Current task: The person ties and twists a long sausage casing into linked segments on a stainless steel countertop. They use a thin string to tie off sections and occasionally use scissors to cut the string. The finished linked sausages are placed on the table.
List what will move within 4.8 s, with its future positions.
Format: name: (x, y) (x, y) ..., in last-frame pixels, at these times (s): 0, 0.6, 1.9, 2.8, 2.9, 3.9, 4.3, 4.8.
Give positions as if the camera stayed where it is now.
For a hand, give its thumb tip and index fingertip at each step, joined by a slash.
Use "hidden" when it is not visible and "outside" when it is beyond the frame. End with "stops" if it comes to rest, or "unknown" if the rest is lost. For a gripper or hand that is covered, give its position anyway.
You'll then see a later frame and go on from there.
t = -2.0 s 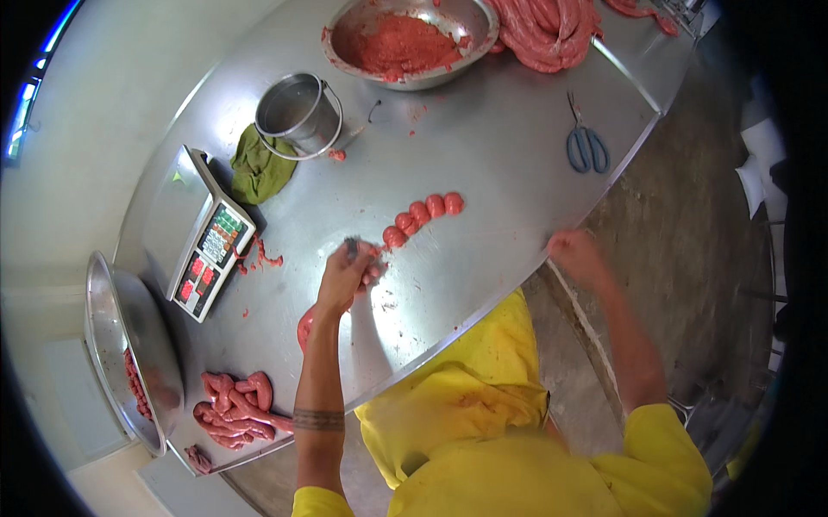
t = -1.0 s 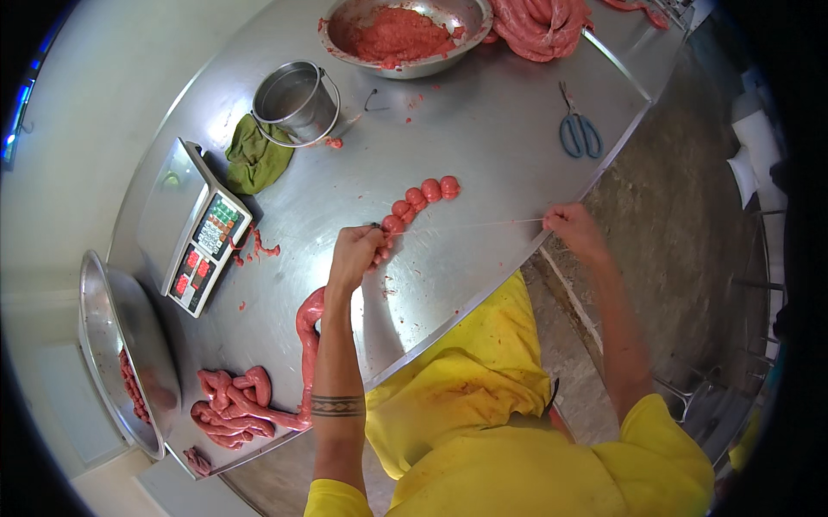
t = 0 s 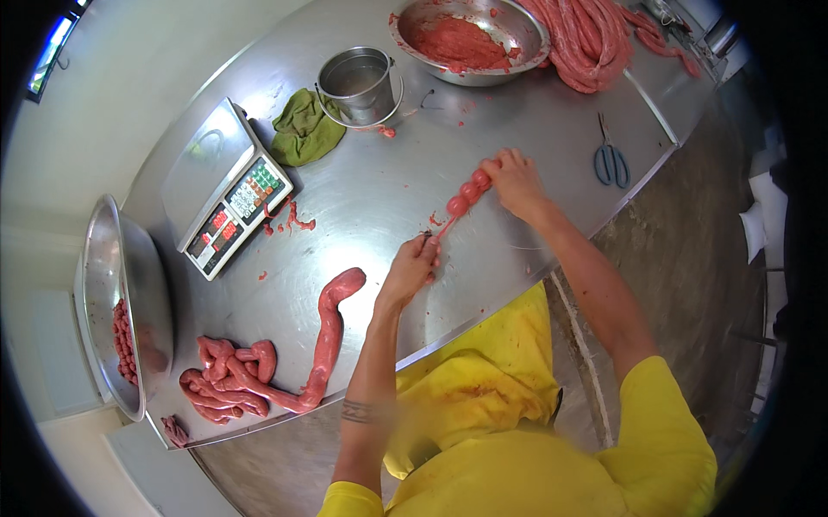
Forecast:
short chain of round sausage links: (470, 194) (503, 168) stops
long stuffed sausage casing: (305, 398) (305, 398) (305, 398) (257, 332) (250, 309) (250, 309) (256, 299) (256, 299)
left hand: (434, 239)/(440, 254) (480, 9)/outside (292, 82)/(280, 78) (272, 327)/(262, 336) (264, 304)/(253, 309) (387, 277)/(403, 291) (336, 258)/(368, 264) (458, 121)/(443, 109)
right hand: (502, 187)/(485, 170) (584, 195)/(583, 189) (588, 196)/(586, 190) (364, 261)/(366, 255) (367, 254)/(370, 248) (351, 266)/(352, 243) (512, 182)/(510, 174) (597, 163)/(616, 166)

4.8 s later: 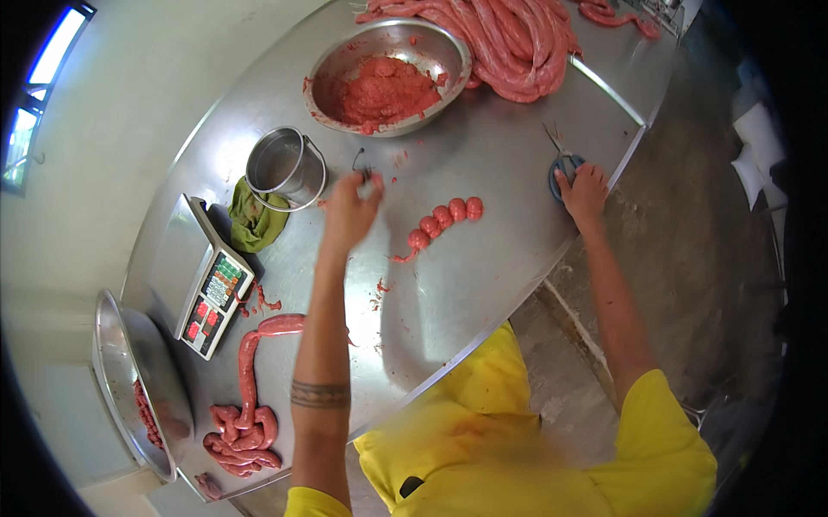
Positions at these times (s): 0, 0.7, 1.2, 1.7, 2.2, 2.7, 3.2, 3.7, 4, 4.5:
long stuffed sausage casing: (247, 375) (247, 375) (247, 375) (259, 333) (225, 392) (269, 366) (274, 344) (265, 372) stops
blue-handled scissors: (563, 163) (492, 301) (499, 224) (557, 163) stops
thin white string: (471, 290) (471, 290) (471, 290) (471, 290) (471, 290) (471, 290) (471, 290) (471, 290) (471, 290) (493, 279)
left hand: (385, 183)/(370, 172) (386, 255)/(384, 262) (325, 257)/(317, 256) (249, 328)/(240, 324) (231, 396)/(225, 397) (303, 370)/(271, 351) (299, 337)/(276, 316) (326, 295)/(319, 270) (354, 290)/(343, 265) (380, 280)/(374, 263)
right hand: (558, 173)/(580, 171) (522, 262)/(479, 277) (495, 233)/(501, 239) (441, 244)/(441, 230) (331, 309)/(336, 301) (383, 294)/(380, 284) (385, 313)/(390, 313) (383, 324)/(389, 322) (386, 334)/(392, 333) (527, 266)/(533, 260)

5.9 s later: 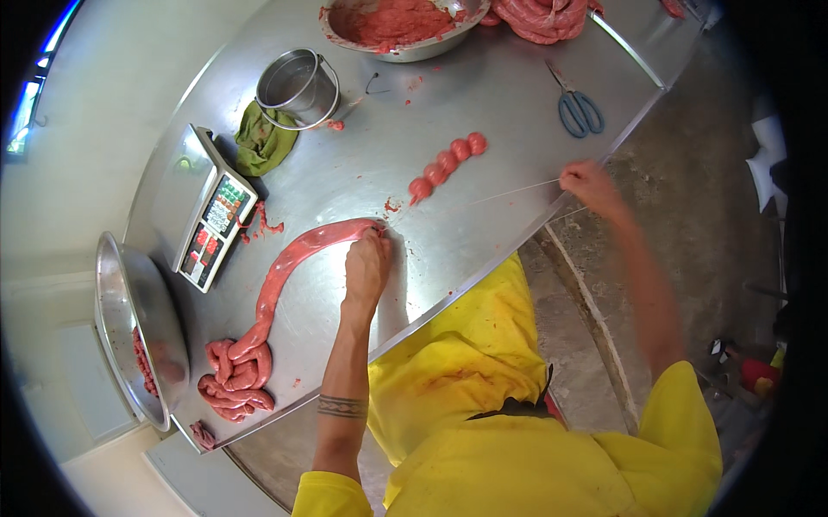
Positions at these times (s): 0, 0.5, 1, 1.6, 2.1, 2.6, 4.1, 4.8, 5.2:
short chain of round sausage links: (446, 163) (416, 205) (404, 201) (402, 207) (396, 215) (400, 214) (393, 259) stops
long stuffed sausage casing: (268, 300) (266, 296) (259, 309) (265, 299) (258, 311) (263, 303) (257, 314) (261, 309) (265, 306)
thin white string: (517, 190) (532, 207) hidden hidden (400, 251) (407, 246) (374, 284) (392, 282) (421, 257)
left hand: (383, 240)/(378, 244) (379, 241)/(388, 246) (384, 244)/(397, 246) (376, 259)/(385, 262) (370, 258)/(371, 257) (381, 258)/(387, 264) (354, 298)/(359, 287) (355, 279)/(366, 281) (349, 273)/(358, 277)
right hand: (566, 180)/(570, 183) (467, 224)/(472, 209) (570, 250)/(558, 236) (521, 383)/(500, 381) (399, 251)/(410, 253) (407, 248)/(422, 245) (388, 299)/(388, 295) (404, 293)/(413, 291) (441, 269)/(441, 269)

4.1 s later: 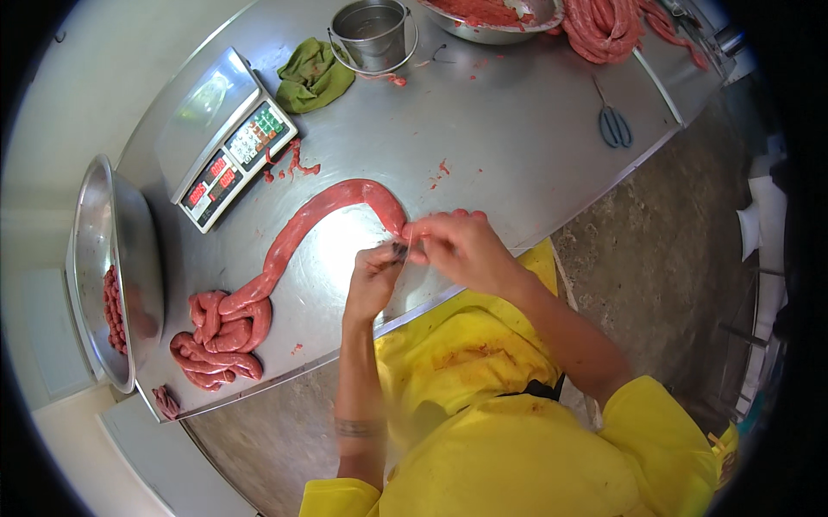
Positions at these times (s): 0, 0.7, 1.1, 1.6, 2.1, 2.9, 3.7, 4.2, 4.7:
short chain of round sausage links: (446, 217) (442, 221) (435, 227) (436, 236) (446, 228) (432, 234) (428, 237) (421, 219) (513, 118)
long stuffed sausage casing: (278, 256) (279, 255) (280, 253) (278, 257) (278, 257) (278, 258) (279, 253) (258, 295) (351, 275)
thin white string: (410, 246) (420, 250) (454, 229) (407, 265) hidden hidden hidden hidden (539, 162)
left hand: (391, 256)/(400, 244) (388, 238)/(400, 242) (380, 231)/(387, 238) (378, 266)/(381, 256) (396, 253)/(390, 250) (382, 238)/(394, 246) (282, 268)/(264, 262) (192, 313)/(186, 304) (345, 292)/(316, 262)
right hand: (441, 255)/(439, 253) (442, 258)/(450, 258) (488, 236)/(486, 238) (444, 270)/(442, 269) (410, 250)/(419, 247) (495, 261)/(492, 261) (587, 267)/(573, 259) (451, 220)/(452, 207) (581, 148)/(581, 119)

